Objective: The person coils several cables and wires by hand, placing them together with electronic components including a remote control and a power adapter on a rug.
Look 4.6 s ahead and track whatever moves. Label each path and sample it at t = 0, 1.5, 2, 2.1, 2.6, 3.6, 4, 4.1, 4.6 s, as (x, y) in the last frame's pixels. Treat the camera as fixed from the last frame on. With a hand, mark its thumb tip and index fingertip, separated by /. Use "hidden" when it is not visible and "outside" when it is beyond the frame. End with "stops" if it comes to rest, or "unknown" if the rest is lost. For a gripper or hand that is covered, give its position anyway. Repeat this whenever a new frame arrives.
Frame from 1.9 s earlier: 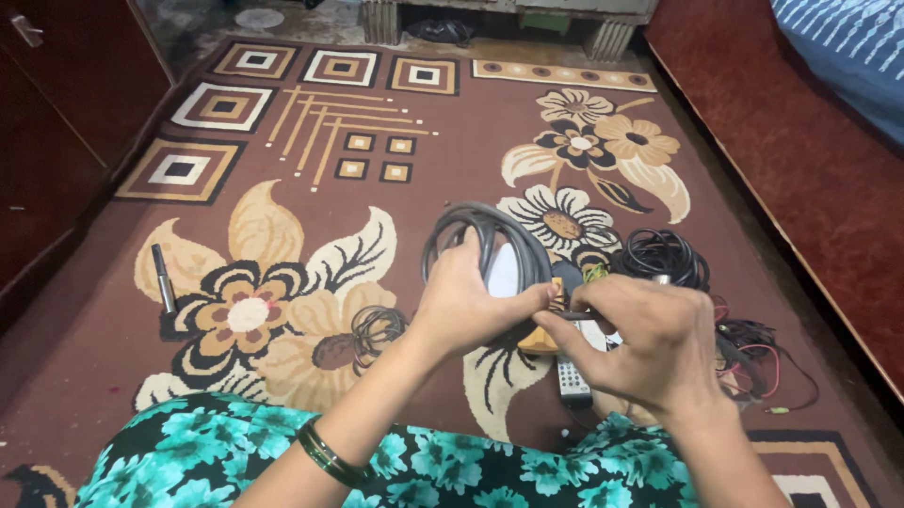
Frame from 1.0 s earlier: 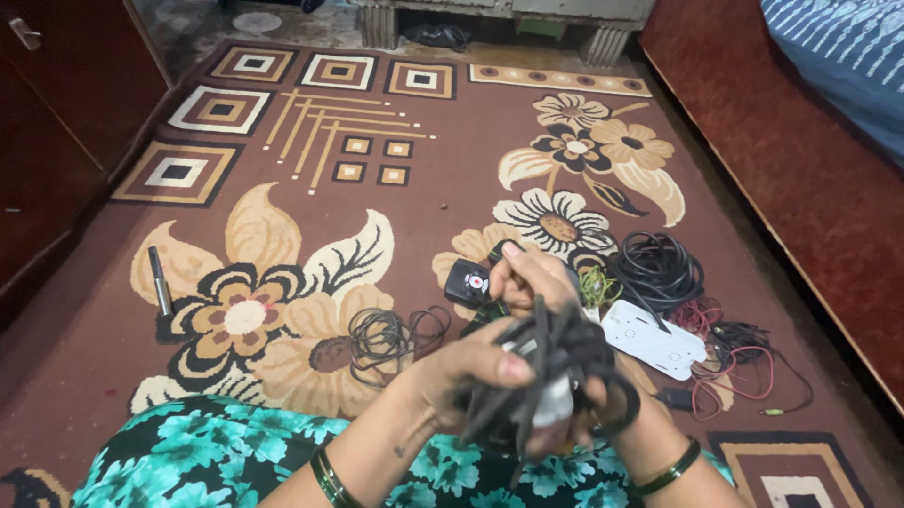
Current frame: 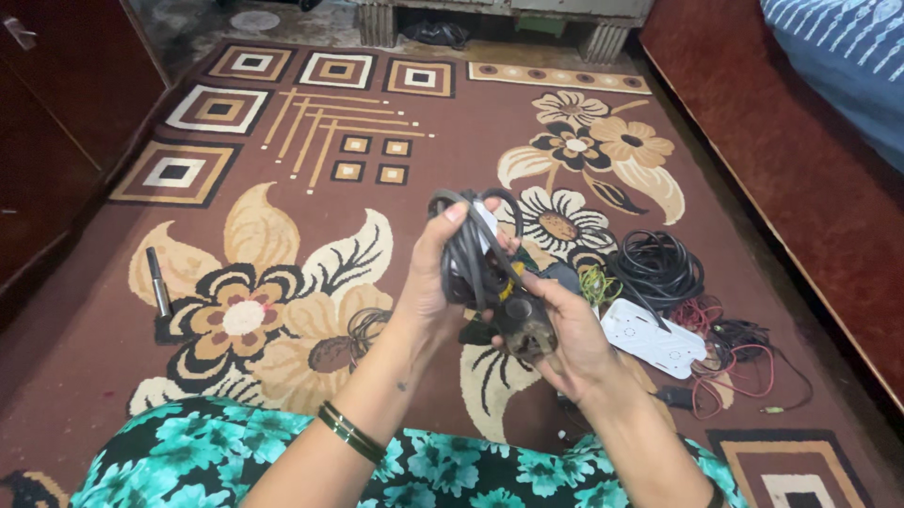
coiled grey cable with white plug: (480, 261) (502, 280) (419, 269) (406, 261) (394, 276) (408, 270) (409, 282) stops
left hand: (457, 209)/(496, 204) (546, 307)/(532, 267) (453, 310)/(429, 266) (437, 302)/(412, 263) (408, 309)/(398, 283) (405, 273)/(401, 251) (395, 280)/(393, 258) (399, 282)/(394, 257) (415, 285)/(398, 256)
right hand: (534, 276)/(500, 275) (567, 260)/(507, 258) (457, 255)/(424, 263) (444, 251)/(413, 265) (413, 293)/(440, 289) (393, 326)/(386, 286) (388, 312)/(389, 278) (393, 316)/(390, 285) (410, 335)/(401, 286)

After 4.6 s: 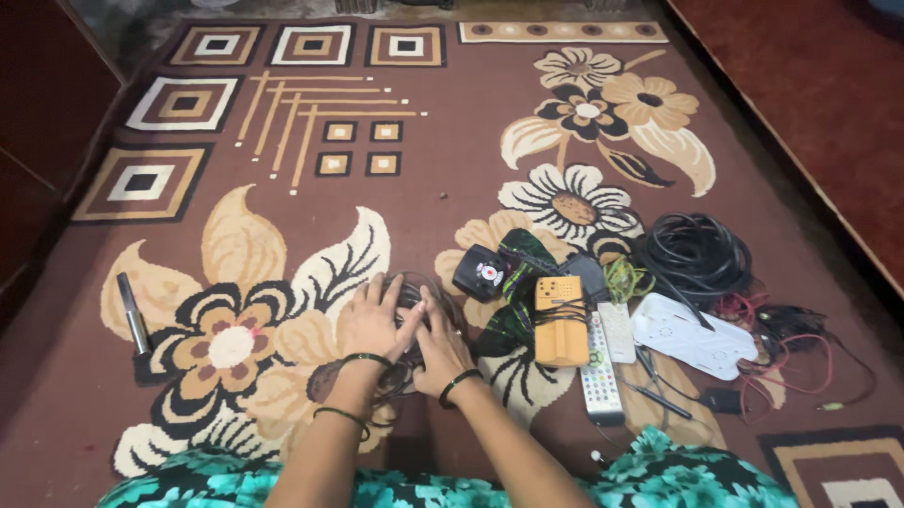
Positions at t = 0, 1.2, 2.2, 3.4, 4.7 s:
small white remote control: (617, 332) (617, 332) (487, 334) (486, 368) (490, 332)
dark green patterned cloth: (514, 292) (538, 282) (532, 286) (514, 302) (520, 290)
left hand: (419, 309)/(397, 276) (538, 336)/(536, 314) (494, 353)/(495, 340) (489, 393)/(472, 353) (482, 357)/(469, 322)
right hand: (419, 365)/(403, 311) (606, 363)/(639, 351) (508, 387)/(525, 347) (507, 343)/(506, 328) (513, 317)/(512, 305)

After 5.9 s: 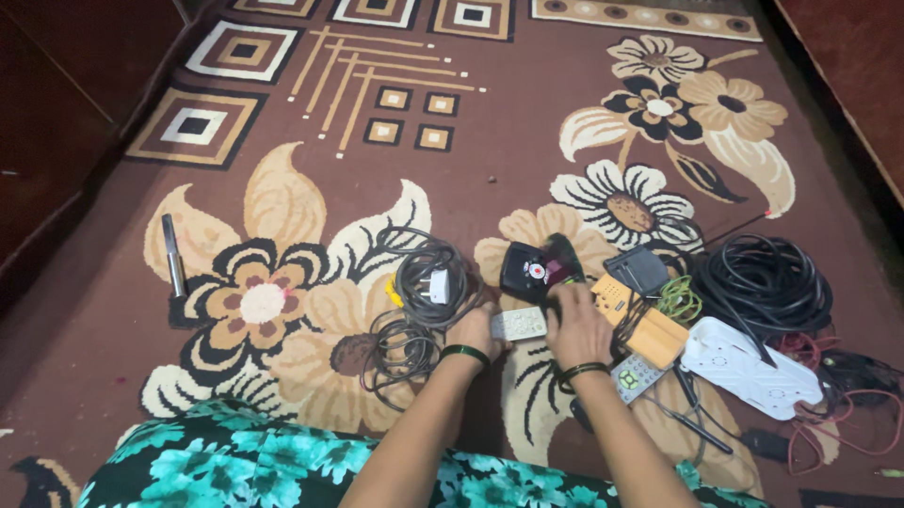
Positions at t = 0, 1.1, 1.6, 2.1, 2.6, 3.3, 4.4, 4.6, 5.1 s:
small white remote control: (517, 325) (512, 331) (511, 331) (513, 332) (517, 330) (519, 338) (508, 363) stops
dark green patterned cloth: (561, 279) (555, 304) (554, 308) (559, 308) (565, 296) (568, 289) (558, 313) (555, 308) (552, 316)
left hand: (508, 349)/(495, 313) (497, 352)/(492, 322) (495, 352)/(492, 321) (497, 353)/(491, 322) (502, 351)/(493, 321) (497, 349)/(502, 322) (510, 387)/(502, 345) stops
right hand: (550, 315)/(554, 297) (531, 359)/(526, 341) (528, 367)/(519, 346) (532, 362)/(524, 344) (545, 323)/(545, 308) (544, 328)/(540, 320) (533, 356)/(536, 346) (522, 353)/(526, 345) (521, 360)/(522, 354)

